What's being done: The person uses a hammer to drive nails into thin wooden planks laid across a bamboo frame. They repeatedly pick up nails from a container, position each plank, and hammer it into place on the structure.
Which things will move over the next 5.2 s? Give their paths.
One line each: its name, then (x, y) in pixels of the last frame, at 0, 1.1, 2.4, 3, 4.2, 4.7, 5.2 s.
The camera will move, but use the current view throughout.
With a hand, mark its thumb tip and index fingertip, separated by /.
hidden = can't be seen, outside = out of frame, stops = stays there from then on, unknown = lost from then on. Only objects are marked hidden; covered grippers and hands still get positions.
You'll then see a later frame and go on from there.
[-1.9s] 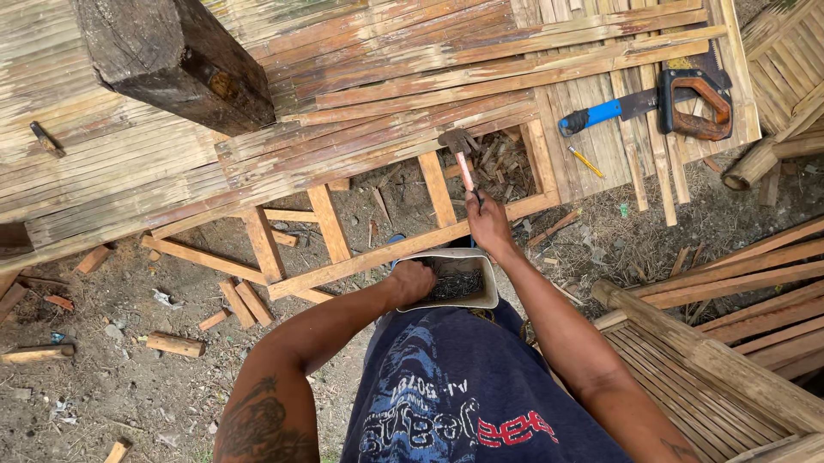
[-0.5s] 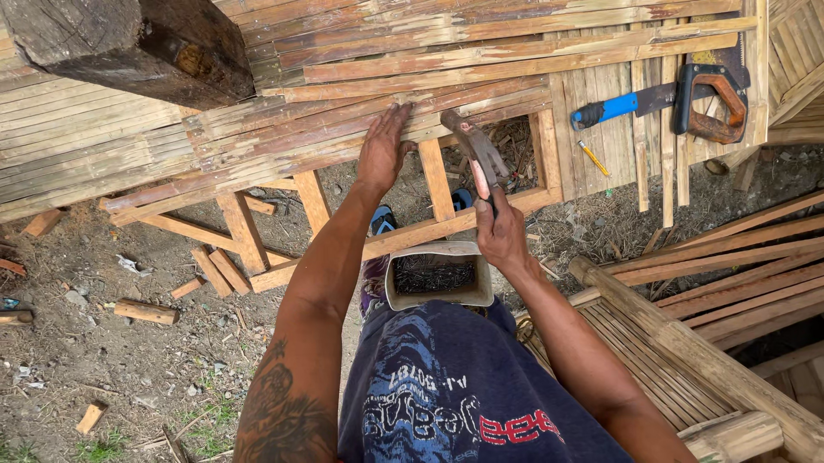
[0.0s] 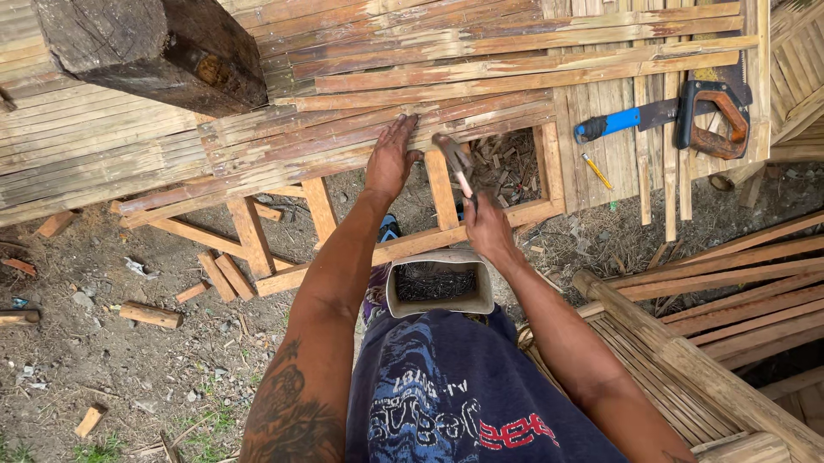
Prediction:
claw hammer: (460, 174) (390, 186) (381, 178) (367, 181) (352, 162) (384, 177) (378, 173)
thin bamboo slat: (340, 163) (360, 159) (360, 159) (363, 154) (378, 145) (385, 141) (385, 141)
left hand: (421, 158)/(415, 116) (392, 295)/(389, 292) (325, 198)/(328, 186) (328, 165)/(325, 159) (313, 157)/(314, 158) (315, 172)/(320, 169) (417, 298)/(415, 298)
right hand: (479, 190)/(480, 176) (406, 211)/(416, 207) (398, 210)/(408, 209) (377, 206)/(382, 194) (380, 198)/(389, 195) (380, 198)/(380, 181) (396, 202)/(406, 197)

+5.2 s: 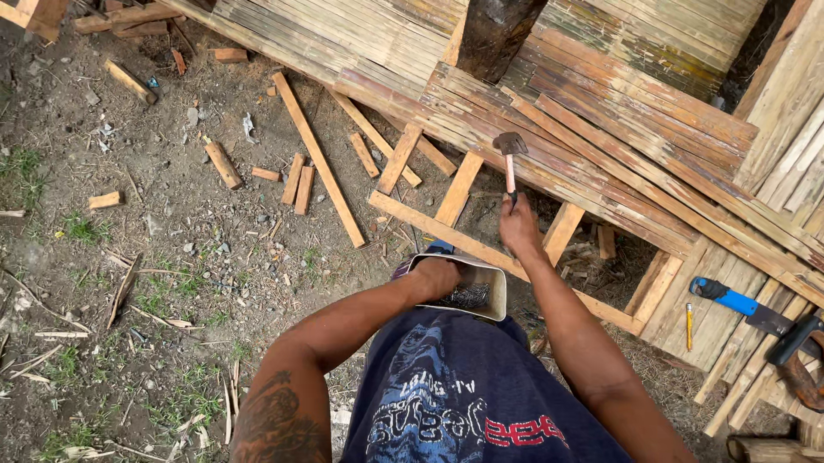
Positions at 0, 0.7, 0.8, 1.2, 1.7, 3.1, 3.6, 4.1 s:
claw hammer: (510, 170) (478, 180) (474, 175) (458, 145) (445, 134) (441, 144) (519, 175) (634, 230)
left hand: (449, 286)/(445, 286) (469, 289)/(464, 279) (452, 246)/(456, 239) (414, 114)/(413, 106) (425, 119)/(423, 115) (408, 123)/(415, 93) (478, 133)/(485, 127) (642, 179)/(652, 175)
right hand: (507, 199)/(512, 203) (482, 208)/(488, 214) (477, 201)/(484, 207) (457, 175)/(464, 182) (445, 162)/(450, 169) (446, 166)/(455, 169) (501, 200)/(506, 203) (609, 247)/(610, 253)

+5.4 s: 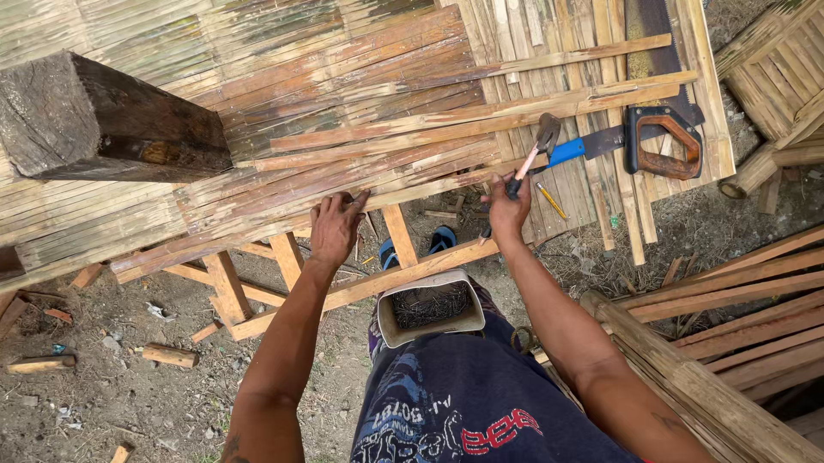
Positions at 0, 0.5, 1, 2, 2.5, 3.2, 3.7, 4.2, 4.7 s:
claw hammer: (529, 159) (481, 159) (488, 166) (499, 212) (544, 228) (513, 201) (517, 205) (526, 190) (516, 203)
thin bamboo slat: (315, 215) (311, 222) (308, 233) (300, 232) (300, 232) (300, 229) stops
left hand: (360, 217)/(368, 190) (346, 224)/(354, 203) (357, 247)/(363, 238) (462, 334)/(459, 326) (476, 205)/(477, 196) (484, 180)/(482, 172) (469, 194)/(471, 182) stops
right hand: (497, 178)/(506, 180) (454, 179)/(464, 181) (462, 190)/(472, 190) (492, 242)/(499, 236) (543, 255)/(547, 252) (522, 233)/(527, 233) (528, 231)/(533, 231) (532, 224)/(534, 221) (526, 230)/(529, 226)

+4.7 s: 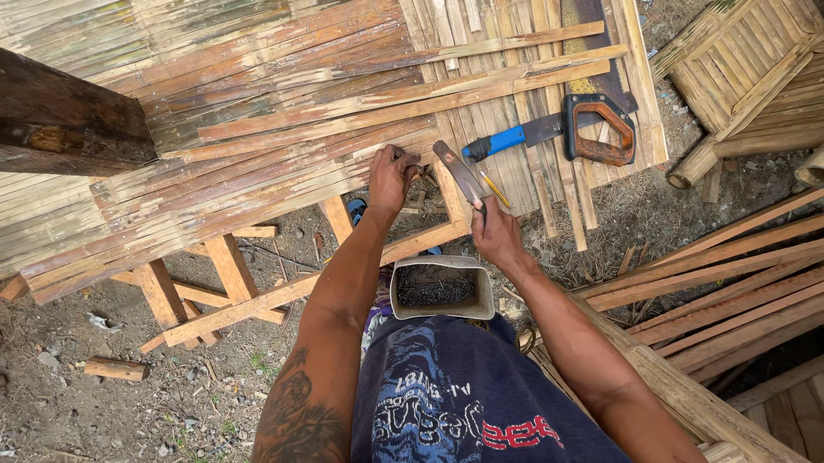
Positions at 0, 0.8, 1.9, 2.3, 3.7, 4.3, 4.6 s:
claw hammer: (463, 180) (462, 175) (393, 199) (388, 196) (392, 186) (372, 176) (381, 179)
thin bamboo slat: (242, 215) (254, 229) (254, 229) (254, 229) (242, 219) stops
left hand: (416, 173)/(417, 161) (429, 262)/(431, 260) (410, 286)/(408, 281) (403, 272)/(407, 260) (334, 197)/(322, 186) stops
right hand: (474, 206)/(478, 203) (472, 207)/(478, 202) (413, 219)/(422, 217) (405, 219)/(415, 219) (399, 209)/(399, 195) (400, 202)/(406, 199) (403, 208)/(413, 208)

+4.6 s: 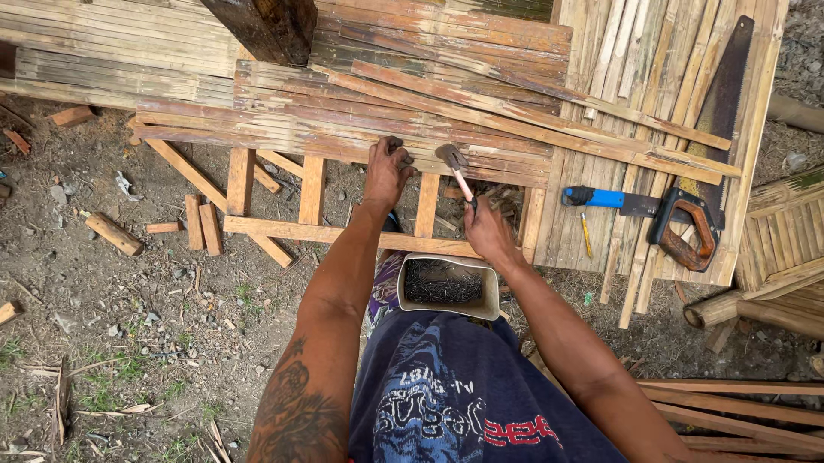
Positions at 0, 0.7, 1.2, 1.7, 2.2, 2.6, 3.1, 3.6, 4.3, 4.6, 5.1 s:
claw hammer: (461, 180) (431, 196) (361, 177) (356, 167) (350, 162) (358, 144) (360, 152) (359, 159) (358, 170) stops
thin bamboo slat: (339, 153) (350, 152) (350, 152) (350, 152) (352, 150) (363, 148) stops
left hand: (409, 175)/(407, 164) (399, 286)/(395, 288) (348, 277)/(346, 278) (308, 150)/(309, 143) (335, 144)/(333, 139) (319, 137)/(322, 143) (322, 138)/(325, 145) (320, 137)/(323, 146) (344, 277)/(344, 278) stops
right hand: (467, 213)/(473, 217) (442, 220)/(448, 218) (368, 202)/(380, 206) (360, 194)/(373, 198) (360, 189)/(369, 184) (360, 183)/(369, 183) (353, 170)/(360, 160) (365, 183)/(379, 179) (365, 194)/(375, 195) stops

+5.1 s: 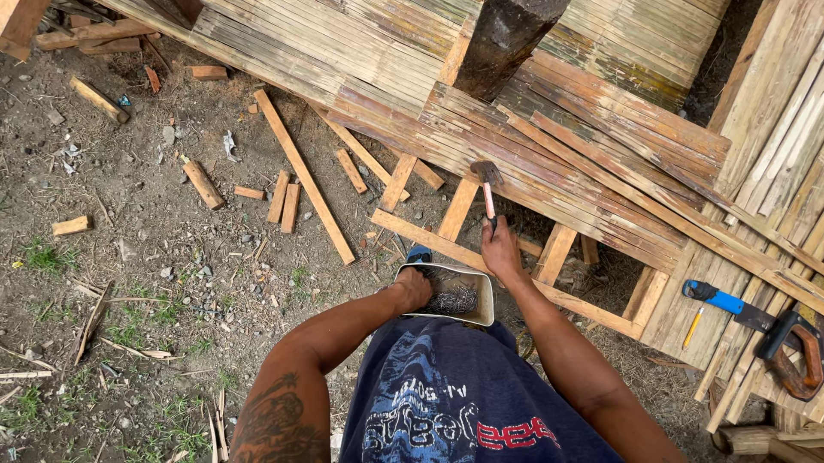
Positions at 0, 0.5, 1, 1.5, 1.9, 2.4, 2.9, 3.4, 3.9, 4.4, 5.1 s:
claw hammer: (489, 197) (485, 195) (462, 181) (446, 160) (474, 188) (456, 159) (490, 189) (610, 247) (691, 288) (613, 244) (595, 249)
thin bamboo slat: (686, 177) (686, 177) (686, 177) (686, 177) (686, 177) (686, 177) (686, 177) (686, 177) (691, 202) (536, 226) (516, 211)
left hand: (421, 294)/(417, 292) (432, 283)/(435, 285) (416, 148)/(414, 141) (413, 145)/(416, 138) (412, 120)/(412, 114) (412, 120)/(410, 114) (412, 116)/(410, 106) (603, 220)/(610, 216) (667, 202)/(684, 198) (525, 226)/(550, 217) (487, 312)/(481, 314)
right hand: (486, 222)/(491, 229) (482, 220)/(489, 225) (466, 207)/(470, 212) (454, 188)/(462, 195) (467, 196)/(470, 187) (456, 188)/(463, 188) (491, 212)/(496, 213) (598, 265)/(600, 272) (671, 308)/(683, 304) (609, 274)/(623, 255) (578, 270)/(585, 274)

